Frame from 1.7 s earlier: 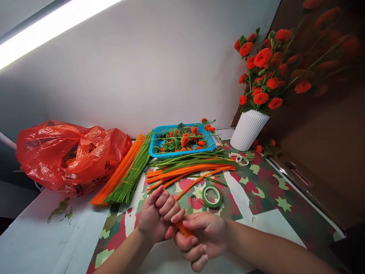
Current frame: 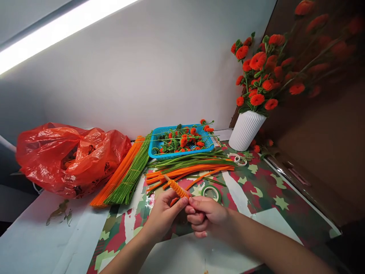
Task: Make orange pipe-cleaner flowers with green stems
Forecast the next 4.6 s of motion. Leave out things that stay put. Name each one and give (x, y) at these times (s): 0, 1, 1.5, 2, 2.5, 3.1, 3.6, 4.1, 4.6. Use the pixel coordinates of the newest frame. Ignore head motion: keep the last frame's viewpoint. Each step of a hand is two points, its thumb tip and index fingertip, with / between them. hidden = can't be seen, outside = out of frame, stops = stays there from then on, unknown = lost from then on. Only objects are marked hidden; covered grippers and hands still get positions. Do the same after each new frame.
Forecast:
coiled orange pipe cleaner: (179, 190) (178, 193) (179, 198) (179, 193) (175, 190) (173, 193) (180, 199) (178, 197) (180, 182)
thin wooden stick: (178, 190) (176, 191) (175, 196) (177, 190) (173, 188) (174, 194) (182, 201) (179, 198) (180, 182)
left hand: (188, 198)/(191, 196) (188, 198)/(186, 202) (187, 199)/(186, 202) (181, 188)/(181, 191) (172, 185)/(176, 180) (156, 176)/(161, 176) (173, 187)/(178, 189) (168, 183)/(173, 183) (164, 178)/(164, 178)
right hand: (189, 199)/(193, 212) (187, 201)/(190, 216) (184, 209)/(185, 202) (183, 209)/(182, 204) (187, 197)/(184, 214) (186, 200)/(187, 216) (186, 198)/(184, 212) (186, 198)/(186, 212) (197, 178)/(194, 182)

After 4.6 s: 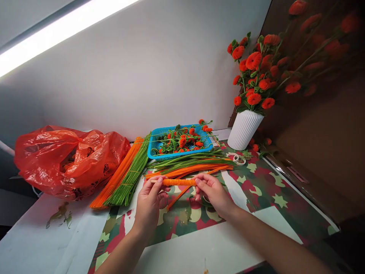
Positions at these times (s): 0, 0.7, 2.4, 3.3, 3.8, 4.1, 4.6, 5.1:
coiled orange pipe cleaner: (179, 182) (177, 225) (168, 216) (165, 208) (166, 209) (167, 209) (167, 204) (167, 200)
thin wooden stick: (179, 182) (173, 232) (190, 182) (193, 182) stops
green pipe cleaner: hidden hidden hidden hidden hidden (201, 152) (222, 144) (241, 134)
left hand: (163, 179)/(163, 178) (192, 200)/(195, 208) (184, 194)/(186, 195) (177, 188)/(179, 179) unknown
right hand: (195, 178)/(193, 182) (187, 196)/(188, 204) (203, 179)/(205, 178) (218, 159)/(221, 163) (212, 159)/(212, 165) (220, 158)/(217, 165) (242, 160)/(234, 163) (242, 158)/(236, 159)

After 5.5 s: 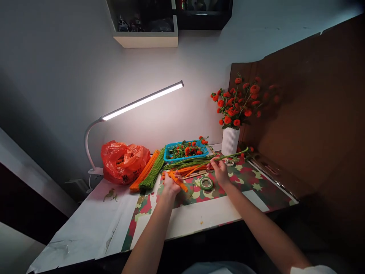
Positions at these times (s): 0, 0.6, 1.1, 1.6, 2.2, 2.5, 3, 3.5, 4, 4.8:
green pipe cleaner: (231, 156) (225, 197) (225, 196) (221, 194) (220, 183) (216, 182) (214, 183) (211, 184) (209, 182) (205, 186)
left hand: (168, 169)/(175, 169) (170, 170)/(173, 169) (164, 170)/(166, 173) (163, 169)/(166, 174) (170, 166)/(174, 170) (168, 167)/(172, 174) (174, 168)/(178, 176) (173, 169)/(176, 177) (169, 170)/(173, 179) (178, 170)/(181, 180)
right hand: (211, 160)/(211, 161) (193, 183)/(195, 184) (199, 187)/(201, 189) (196, 187)/(198, 190) (200, 183)/(202, 184) (197, 183)/(201, 185) (193, 183)/(199, 185) (194, 181)/(196, 180) (195, 181)/(198, 183) (190, 187)/(192, 188)

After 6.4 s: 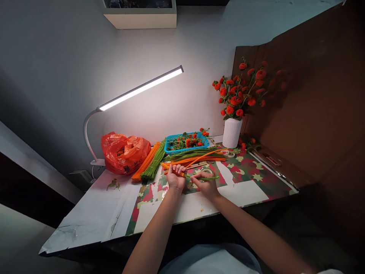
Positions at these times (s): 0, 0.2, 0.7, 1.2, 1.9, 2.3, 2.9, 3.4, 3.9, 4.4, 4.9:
coiled orange pipe cleaner: (175, 170) (179, 170) (179, 169) (182, 172) (196, 178) (197, 179) (197, 179) (190, 173) (194, 174) (197, 179) (197, 180)
green pipe cleaner: (197, 177) (197, 177) (197, 177) (200, 178) (204, 165) (203, 165) (212, 162) (215, 168) (214, 166) (207, 170) (205, 169)
left hand: (170, 161)/(174, 171) (175, 161)/(179, 171) (179, 160)/(182, 171) (179, 161)/(182, 169) (195, 174)/(196, 169) (196, 174)/(198, 168) (201, 173)/(202, 170) (186, 164)/(183, 161) (190, 167)/(189, 164) (191, 172)/(196, 167) (191, 172)/(196, 167)
right hand: (192, 177)/(192, 180) (191, 177)/(191, 180) (191, 177)/(190, 179) (191, 177)/(191, 178) (204, 166)/(202, 165) (204, 167)/(202, 167) (210, 163)/(209, 160) (214, 161)/(213, 157) (213, 161)/(213, 161) (210, 166)/(205, 160) (209, 170)/(202, 166)

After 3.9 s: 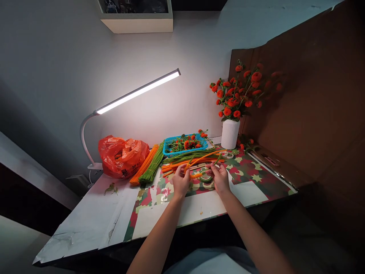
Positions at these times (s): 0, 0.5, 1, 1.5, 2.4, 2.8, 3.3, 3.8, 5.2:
coiled orange pipe cleaner: (193, 176) (196, 181) (196, 182) (198, 184) (197, 186) (197, 188) (196, 182) stops
green pipe cleaner: (213, 167) (206, 172) (204, 170) (203, 170) stops
left hand: (189, 169)/(188, 166) (190, 174)/(195, 169) (191, 174)/(195, 169) (196, 173)/(196, 171) (195, 173)/(196, 172) (197, 174)/(198, 173) (194, 172)/(196, 167) (195, 175)/(200, 171) (193, 174)/(195, 172)
right hand: (212, 163)/(212, 162) (209, 168)/(204, 162) (208, 172)/(201, 167) (208, 173)/(199, 168) (206, 171)/(202, 170) (203, 173)/(198, 173) (205, 170)/(202, 171) stops

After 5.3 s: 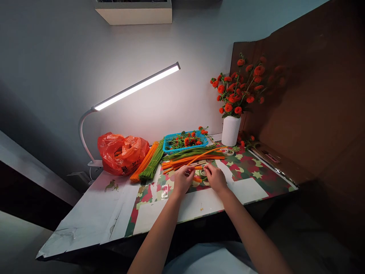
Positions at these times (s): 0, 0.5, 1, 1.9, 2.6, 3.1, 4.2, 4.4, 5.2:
coiled orange pipe cleaner: (196, 179) (198, 179) (198, 178) (196, 176) (197, 175) (196, 174) (195, 170) (194, 170) (191, 169)
left hand: (194, 171)/(196, 170) (195, 172)/(198, 171) (195, 171)/(199, 169) (194, 169)/(194, 165) (195, 172)/(199, 170) (195, 170)/(196, 166) (194, 168)/(194, 169) (193, 168)/(193, 170) (187, 165)/(188, 168)
right hand: (206, 169)/(203, 170) (205, 168)/(203, 169) (207, 168)/(204, 169) (204, 168)/(205, 167) (209, 167)/(204, 166) (205, 168)/(206, 166) (206, 165)/(207, 166) (207, 165)/(207, 165) (207, 165)/(212, 175)

